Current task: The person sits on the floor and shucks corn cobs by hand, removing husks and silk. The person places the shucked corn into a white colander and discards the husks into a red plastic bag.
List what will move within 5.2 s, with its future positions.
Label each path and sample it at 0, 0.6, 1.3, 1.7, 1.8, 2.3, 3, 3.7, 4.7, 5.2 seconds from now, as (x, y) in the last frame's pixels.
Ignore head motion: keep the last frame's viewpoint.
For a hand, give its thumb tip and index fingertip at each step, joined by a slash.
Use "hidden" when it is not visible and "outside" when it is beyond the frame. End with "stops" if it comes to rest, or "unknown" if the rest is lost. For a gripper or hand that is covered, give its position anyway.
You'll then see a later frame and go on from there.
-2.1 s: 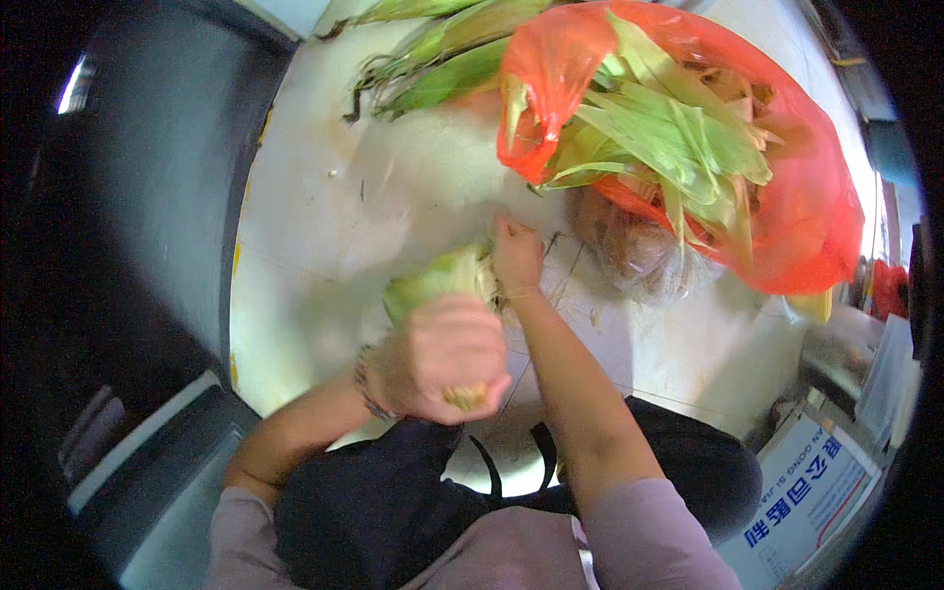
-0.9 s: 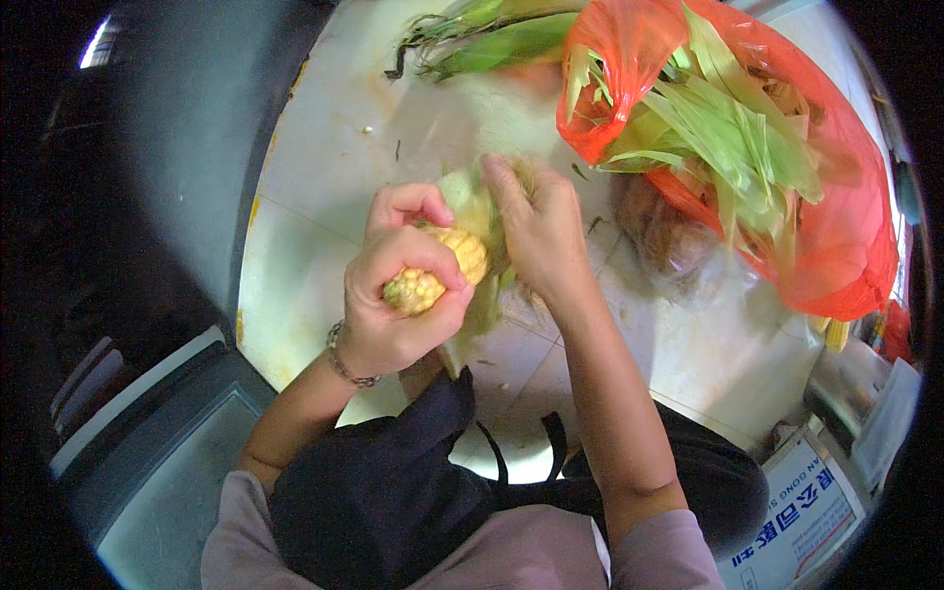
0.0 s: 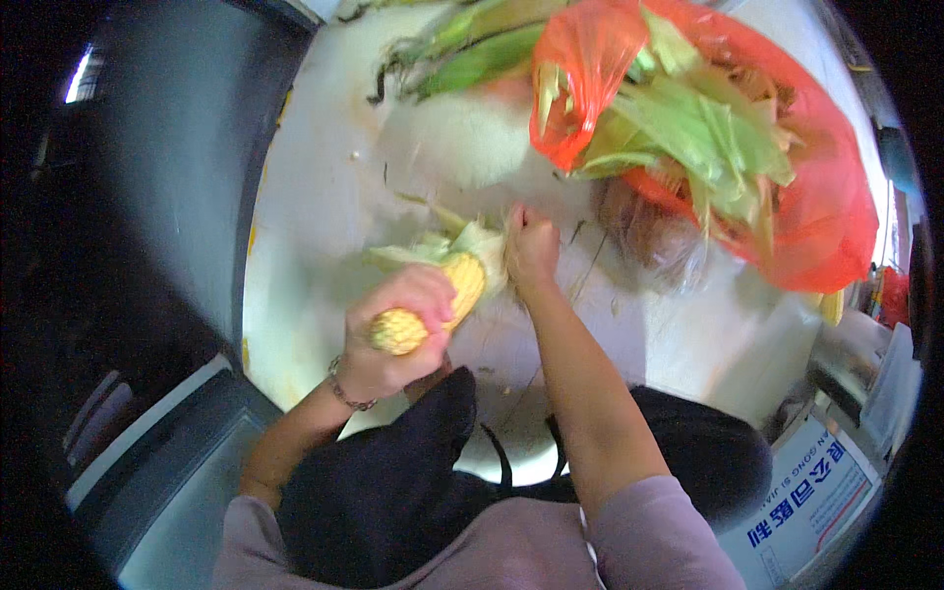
yellow corn cob: (435, 299) (390, 276) (433, 216) (442, 203) (450, 199) (504, 194) (576, 223) (585, 228) (551, 247) (383, 259)
left hand: (444, 338)/(435, 324) (422, 309)/(375, 222) (481, 240)/(445, 192) (479, 248)/(444, 186) (487, 253)/(451, 190) (505, 228)/(481, 158) (382, 218)/(374, 207) (565, 204)/(577, 186) (516, 175)/(517, 190) (426, 271)/(393, 227)
right hand: (515, 204)/(515, 225) (395, 235)/(397, 195) (454, 220)/(463, 160) (489, 187)/(477, 182) (520, 196)/(516, 187) (583, 145)/(511, 125) (678, 171)/(603, 169) (664, 185)/(601, 165) (631, 192)/(570, 203) (481, 221)/(486, 206)

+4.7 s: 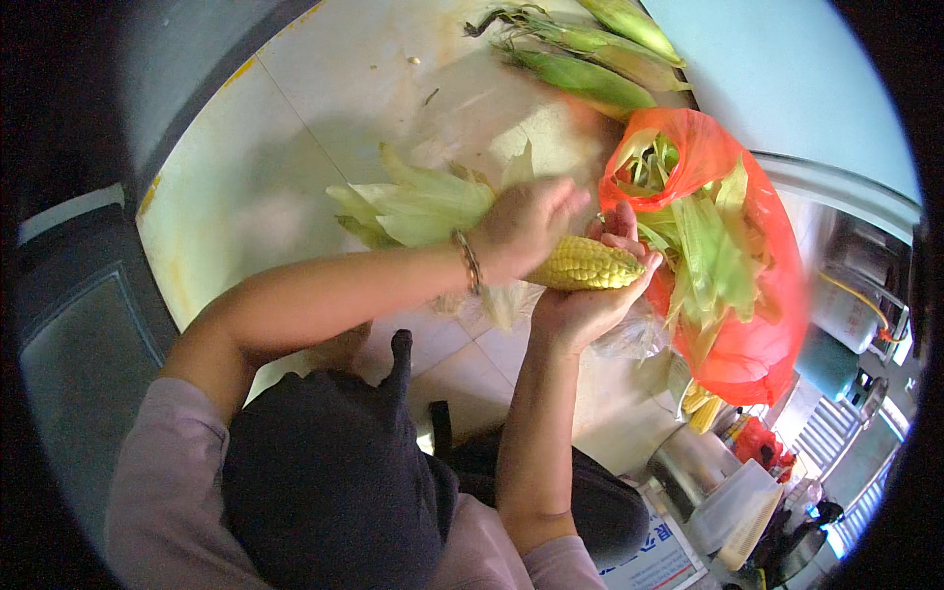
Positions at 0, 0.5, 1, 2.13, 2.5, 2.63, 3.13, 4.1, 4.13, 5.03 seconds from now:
yellow corn cob: (575, 264) (444, 183) (397, 234) (437, 291) (421, 322) (409, 283) (382, 283) (311, 311) (295, 340) (364, 179)
large bunch of green corn husks: hidden hidden hidden hidden hidden hidden (497, 175) (535, 222) (541, 241) (581, 251)
left hand: (573, 188)/(555, 197) (484, 223)/(469, 160) (381, 222)/(435, 230) (511, 244)/(496, 281) (513, 297)/(485, 323) (501, 289)/(470, 290) (412, 308)/(409, 229) (348, 364)/(360, 352) (325, 414)/(341, 389) (340, 211)/(347, 156)
right hand: (665, 263)/(615, 240) (557, 212)/(550, 198) (493, 217)/(491, 226) (540, 169)/(523, 183) (554, 189)/(540, 198) (558, 198)/(548, 205) (488, 195)/(488, 199) (487, 345)/(465, 262) (483, 402)/(447, 299) (566, 275)/(553, 277)

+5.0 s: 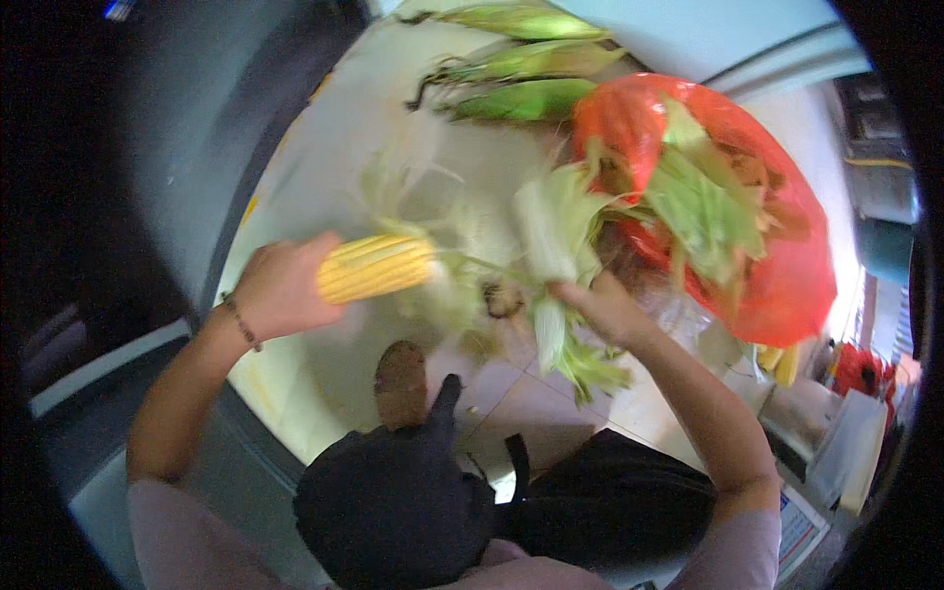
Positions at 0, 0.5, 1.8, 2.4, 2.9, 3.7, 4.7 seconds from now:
yellow corn cob: (354, 273) (380, 279) (451, 321) (426, 301) (485, 304) (479, 370) (488, 348)
large bunch of green corn husks: (563, 258) (826, 239) (704, 177) stops
corn stem with pale inner husks: (443, 280) (457, 277) (527, 322) (498, 252) (584, 290) (569, 401) (565, 315)
left hand: (345, 303)/(335, 261) (369, 319)/(354, 273) (441, 347)/(427, 307) (427, 327)/(414, 288) (461, 334)/(463, 292) (458, 381)/(476, 342) (514, 369)/(499, 357)
right hand: (552, 286)/(555, 291) (754, 226)/(761, 200) (513, 296)/(514, 286) (498, 348)/(496, 296) (576, 261)/(569, 293) (536, 450)/(506, 376) (542, 323)/(553, 315)

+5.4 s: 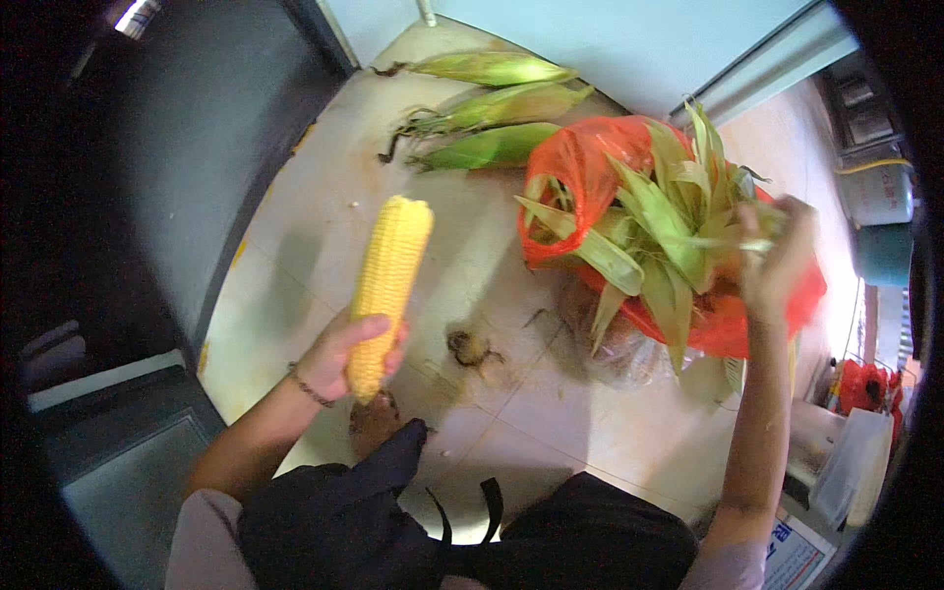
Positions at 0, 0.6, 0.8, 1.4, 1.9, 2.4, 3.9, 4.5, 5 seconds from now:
yellow corn cob: (388, 292) (487, 317) (501, 336) (510, 373) (576, 418) (689, 427) hidden hidden hidden
ear of corn with dark green husk: (490, 147) (490, 147) (490, 147) (490, 147) (490, 147) (490, 147) (507, 149) (377, 248) (476, 232)
corn stem with pale inner husks: (755, 229) (731, 222) stops
left hand: (384, 319)/(400, 311) (474, 383)/(474, 312) (478, 403)/(487, 327) (495, 410)/(509, 347) (563, 367)/(518, 398) (615, 386)/(604, 385) (455, 175)/(445, 148) (388, 268)/(376, 225) (475, 251)/(471, 201)
right hand: (750, 200)/(777, 201) (559, 311)/(605, 291) (589, 306)/(598, 320) (557, 394)/(555, 332) (601, 471)/(601, 432) (701, 453)/(656, 452) (721, 382)/(744, 350) (399, 283)/(396, 226) (484, 244)/(489, 217)

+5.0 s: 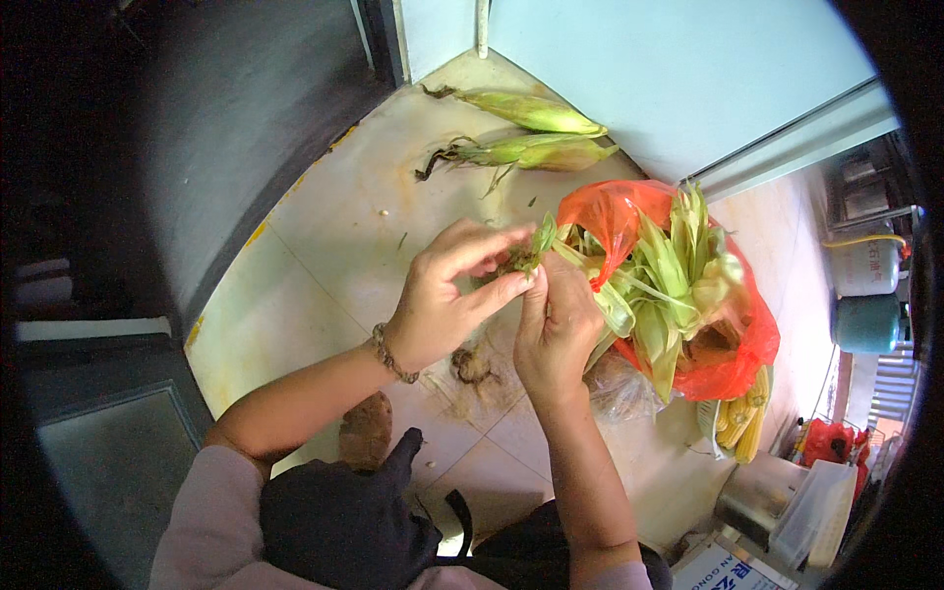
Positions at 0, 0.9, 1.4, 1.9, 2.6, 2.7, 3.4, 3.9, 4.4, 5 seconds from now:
ear of corn with dark green husk: (524, 260) (483, 268) (496, 272) (506, 277) (479, 291) (482, 292) (452, 312) (416, 287) (404, 320) (463, 263)
left hand: (521, 276)/(526, 232) (486, 255)/(484, 247) (501, 248)/(524, 254) (487, 286)/(490, 319) (480, 273)/(457, 314) (482, 271)/(460, 311) (420, 208)/(387, 233) (421, 232)/(418, 235) (418, 251)/(417, 257) (467, 206)/(488, 225)
right hand: (527, 271)/(534, 249) (518, 243)/(497, 241) (535, 240)/(515, 248) (531, 225)/(509, 247) (491, 225)/(495, 253) (497, 227)/(495, 252) (437, 318)/(442, 342) (389, 287)/(388, 309) (381, 368)/(388, 387) (451, 282)/(483, 243)

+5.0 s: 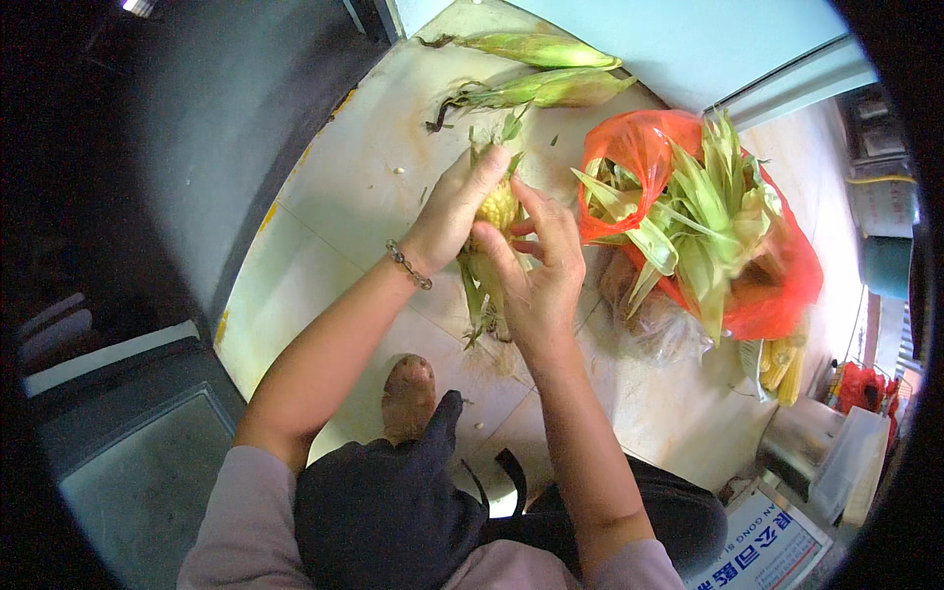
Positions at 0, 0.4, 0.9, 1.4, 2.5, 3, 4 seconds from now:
ear of corn with dark green husk: (496, 211) (481, 228) (476, 241) (495, 229) (527, 258) (481, 267) (479, 256)
left hand: (491, 149)/(515, 167) (475, 161)/(494, 175) (433, 157)/(480, 183) (507, 176)/(491, 149) (555, 307)/(523, 208) (498, 280)/(483, 242) (518, 257)/(511, 235)
right hand: (485, 233)/(514, 186) (519, 213)/(522, 216) (518, 217)/(520, 201) (520, 194)/(512, 197) (573, 165)/(557, 211) (517, 184)/(513, 228) (515, 173)/(526, 183)

